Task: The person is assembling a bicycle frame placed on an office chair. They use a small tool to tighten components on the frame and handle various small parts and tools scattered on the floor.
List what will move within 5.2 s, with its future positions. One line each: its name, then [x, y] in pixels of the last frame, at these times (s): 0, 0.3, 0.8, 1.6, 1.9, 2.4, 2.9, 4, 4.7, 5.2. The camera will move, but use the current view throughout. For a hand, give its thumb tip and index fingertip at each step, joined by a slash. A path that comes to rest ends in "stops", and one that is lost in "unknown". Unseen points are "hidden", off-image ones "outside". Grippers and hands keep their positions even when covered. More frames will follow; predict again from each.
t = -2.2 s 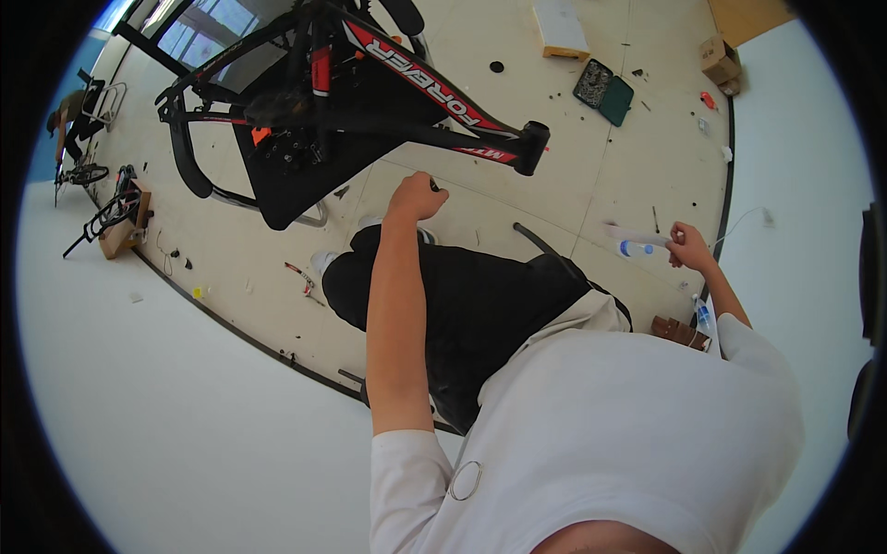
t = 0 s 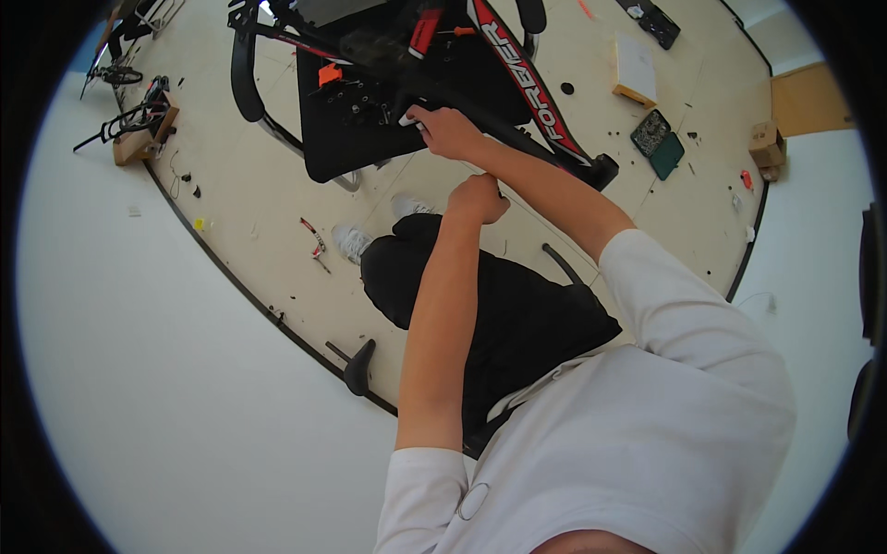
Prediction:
right hand: [425, 135]/[416, 120] [399, 138]/[406, 130] [561, 177]/[560, 176] [578, 190]/[577, 186] [579, 188]/[576, 183] [535, 189]/[535, 190] [522, 158]/[532, 162] [520, 158]/[532, 164] [534, 162]/[529, 156] [551, 190]/[539, 166]

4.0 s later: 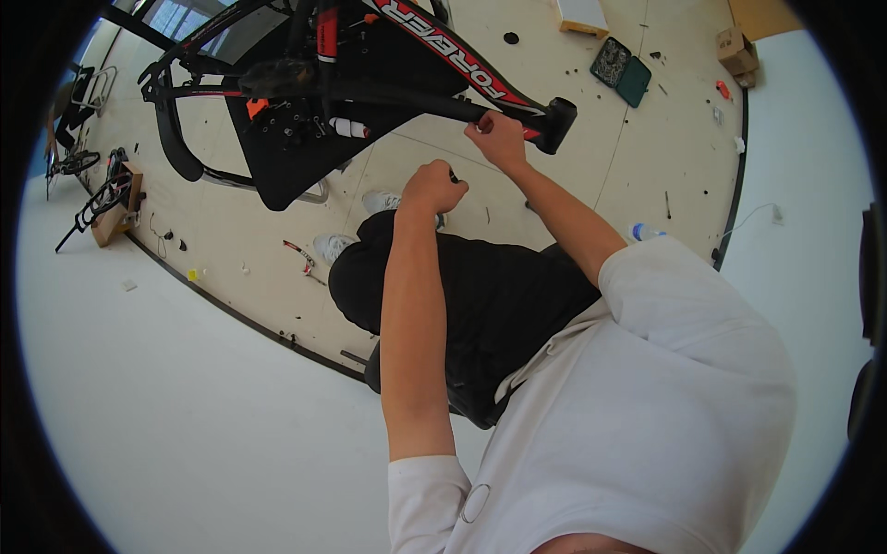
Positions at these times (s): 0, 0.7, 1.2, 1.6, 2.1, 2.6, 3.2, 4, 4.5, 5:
right hand: [470, 127]/[484, 129] [485, 128]/[477, 123] [510, 150]/[490, 130] [523, 147]/[514, 131] [506, 124]/[514, 126] stops

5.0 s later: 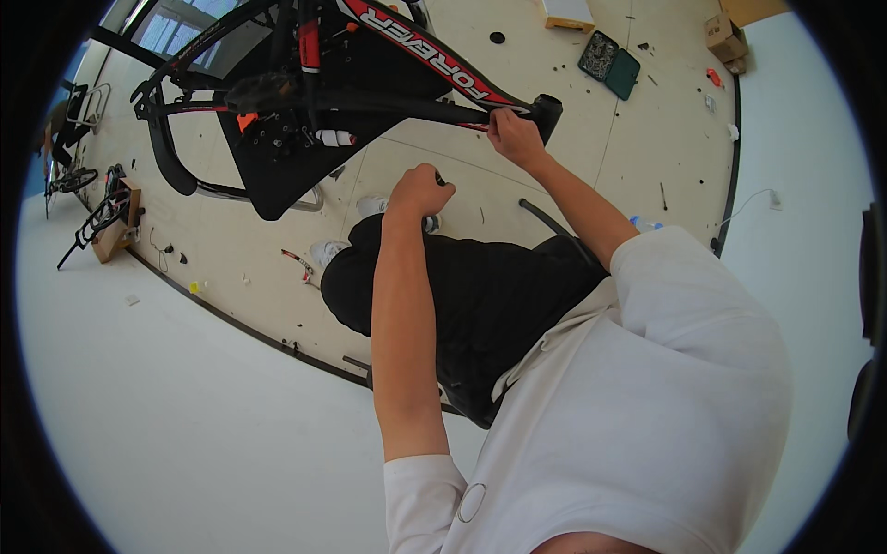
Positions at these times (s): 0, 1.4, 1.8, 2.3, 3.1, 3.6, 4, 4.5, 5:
right hand: [491, 126]/[496, 120] [526, 142]/[527, 147] [549, 179]/[548, 177] [423, 136]/[426, 130] [407, 151]/[400, 141] [474, 130]/[465, 125] [474, 129]/[464, 125] [473, 128]/[466, 126] [477, 127]/[479, 123]

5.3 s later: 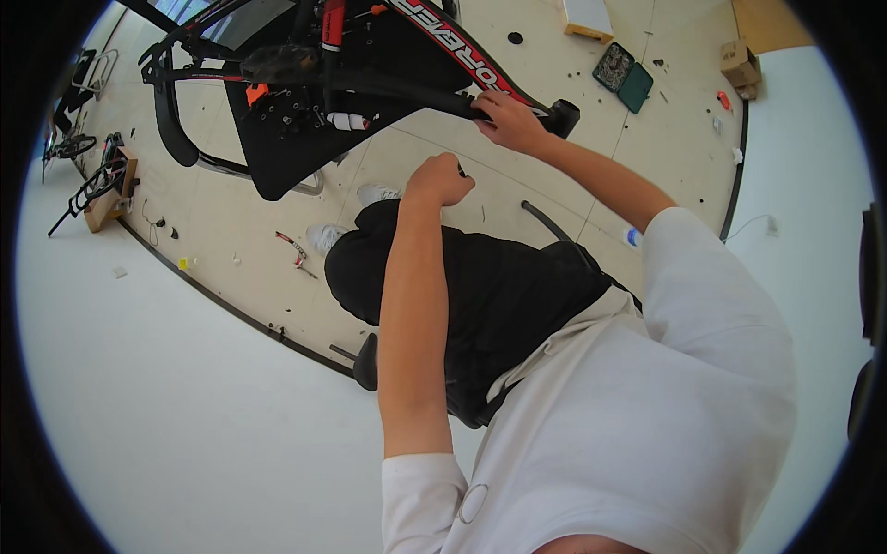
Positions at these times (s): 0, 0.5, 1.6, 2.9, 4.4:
right hand: [480, 124]/[477, 111] [470, 123]/[473, 106] [483, 125]/[483, 115] [478, 145]/[488, 148] [481, 124]/[488, 126]

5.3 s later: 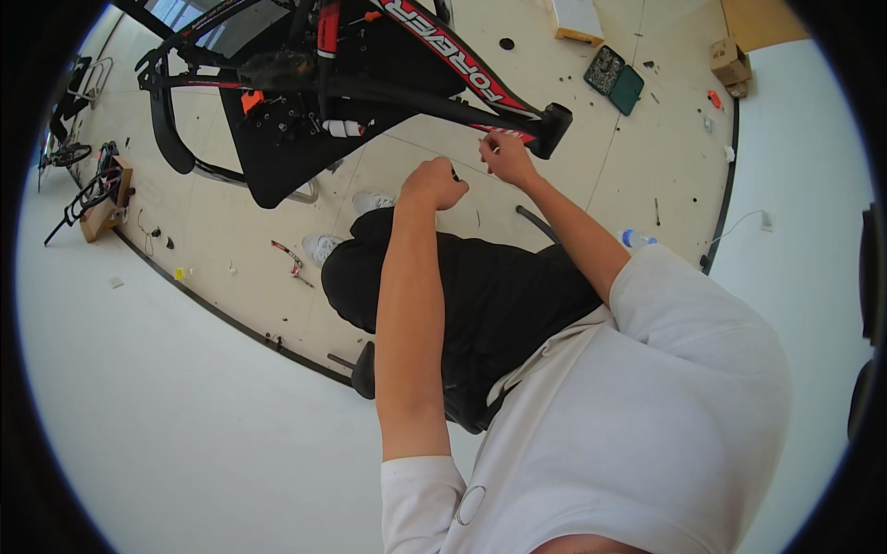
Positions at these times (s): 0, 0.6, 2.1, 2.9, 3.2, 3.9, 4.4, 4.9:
black folding multi-tool: [455, 175] [451, 181] [429, 137] [419, 142] [421, 154] [394, 137] [423, 118] [432, 119]
left hand: [462, 189]/[445, 179] [460, 192]/[443, 183] [448, 124]/[448, 140] [436, 120]/[438, 134] [414, 114]/[421, 124] [408, 119]/[407, 130] [433, 112]/[421, 114] [445, 112]/[440, 120]
right hand: [481, 147]/[483, 149] [473, 175]/[470, 171] [474, 154]/[475, 155] [455, 141]/[450, 126] [433, 125]/[428, 113] [414, 91]/[407, 101] [420, 57]/[442, 76] [441, 46]/[459, 65]

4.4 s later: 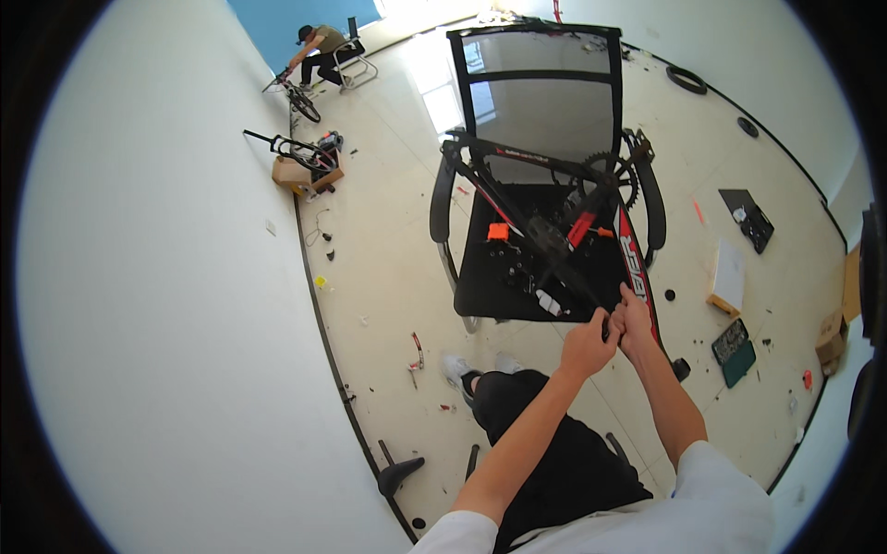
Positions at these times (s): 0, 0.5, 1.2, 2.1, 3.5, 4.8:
black folding multi-tool: [606, 328] [610, 332] [589, 326] [580, 333] [572, 344] [578, 344]
left hand: [614, 328]/[605, 325] [620, 332]/[613, 335] [574, 293]/[587, 323] [590, 322]/[589, 343] [578, 314]/[580, 338] [588, 321]/[582, 343]
right hand: [623, 285]/[629, 306] [638, 285]/[643, 303] [604, 257]/[618, 280] [565, 290]/[582, 308] [579, 329]/[593, 323] [592, 322]/[599, 318]

